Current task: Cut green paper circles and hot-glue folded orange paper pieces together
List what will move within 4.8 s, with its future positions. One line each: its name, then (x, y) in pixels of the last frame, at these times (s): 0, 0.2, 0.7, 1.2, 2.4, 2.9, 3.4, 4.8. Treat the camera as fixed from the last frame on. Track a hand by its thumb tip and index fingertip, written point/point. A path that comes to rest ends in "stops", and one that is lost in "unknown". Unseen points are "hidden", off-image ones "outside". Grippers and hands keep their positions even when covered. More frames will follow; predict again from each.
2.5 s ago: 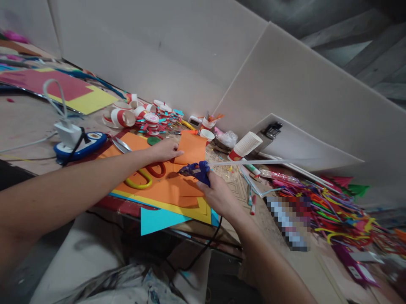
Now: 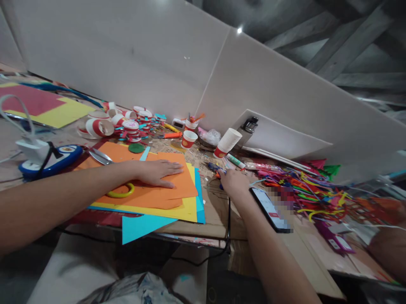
blue hot glue gun: (219, 171) (222, 175) (222, 175) (222, 175) (219, 162) (222, 160) hidden (212, 169)
left hand: (174, 187)/(185, 172) (175, 176)/(182, 158) (172, 179)/(173, 159) (172, 183)/(173, 160) (240, 154)/(242, 148) (230, 156)/(228, 154) (222, 156)/(224, 145) (169, 185)/(175, 178)
right hand: (220, 170)/(222, 176) (194, 168)/(197, 157) (177, 185)/(182, 170) (175, 188)/(174, 175) (216, 166)/(220, 159) (220, 167)/(221, 161) unknown

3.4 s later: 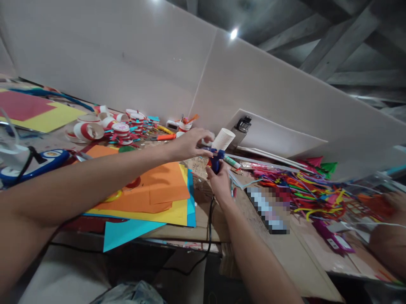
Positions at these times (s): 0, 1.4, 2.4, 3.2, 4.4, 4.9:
blue hot glue gun: hidden (203, 169) (203, 169) (203, 169) (203, 166) (211, 163)
folded orange paper piece: (168, 183) (160, 180) (162, 178) (159, 179) hidden (160, 173)
left hand: (211, 156)/(213, 145) (159, 187)/(165, 180) (160, 182)/(162, 183) (162, 178)/(165, 181) unknown

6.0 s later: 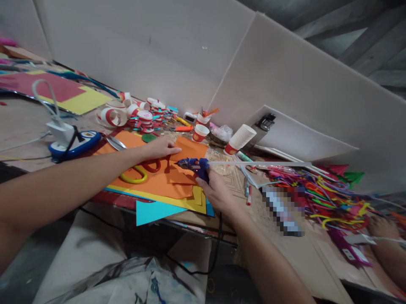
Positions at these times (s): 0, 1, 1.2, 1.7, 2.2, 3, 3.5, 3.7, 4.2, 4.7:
blue hot glue gun: (198, 166) (193, 167) (192, 165) (192, 163) (192, 161) (194, 161) (198, 164) (198, 166) (207, 164) (213, 165)
right hand: (197, 177)/(194, 167) (193, 179)/(191, 172) (191, 176)/(190, 169) (191, 174)/(190, 168) (191, 172)/(191, 167) (192, 172)/(191, 165) (197, 175)/(196, 168) (198, 177)/(197, 170) (206, 175)/(204, 169) (212, 172)/(211, 172)

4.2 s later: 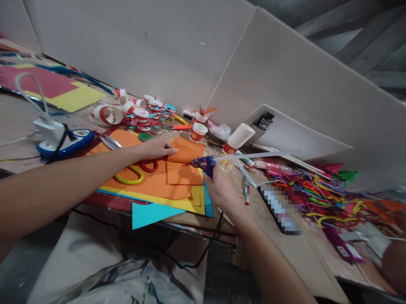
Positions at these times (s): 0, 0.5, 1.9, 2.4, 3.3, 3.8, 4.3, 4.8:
blue hot glue gun: (206, 164) (212, 165) (209, 167) (214, 169) (211, 167) (209, 168) (215, 167) (214, 169)
right hand: (205, 175)/(203, 169) (211, 172)/(210, 171) (207, 174)/(205, 170) (213, 176)/(211, 172) (209, 173)/(207, 172) (207, 175)/(204, 171) (214, 175)/(212, 169) (211, 176)/(210, 173)

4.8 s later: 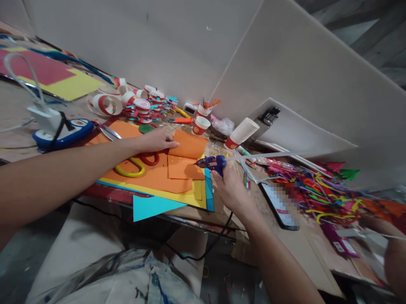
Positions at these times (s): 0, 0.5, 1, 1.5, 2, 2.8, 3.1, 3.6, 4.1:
blue hot glue gun: (216, 163) (210, 161) (200, 163) (197, 161) (196, 161) (194, 159) (216, 165) (219, 165) (217, 162)
right hand: (213, 170)/(211, 167) (206, 168)/(205, 166) (201, 171)/(199, 167) (195, 169)/(193, 165) (197, 169)/(195, 166) (193, 168)/(192, 166) (215, 173)/(213, 169) (217, 172)/(215, 168) (213, 169)/(211, 164)

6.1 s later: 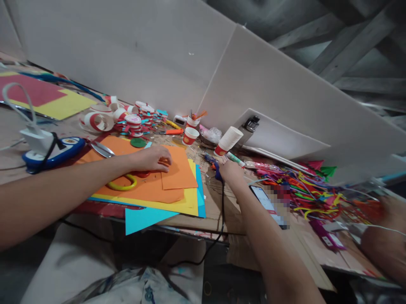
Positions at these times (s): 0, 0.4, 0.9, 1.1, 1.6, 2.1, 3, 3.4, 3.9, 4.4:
left hand: (169, 169)/(169, 166) (170, 182)/(178, 160) (169, 186)/(174, 157) (169, 187)/(174, 159) (166, 161)/(169, 151) (165, 162)/(169, 152) (166, 162)/(167, 151) (165, 162)/(169, 151) stops

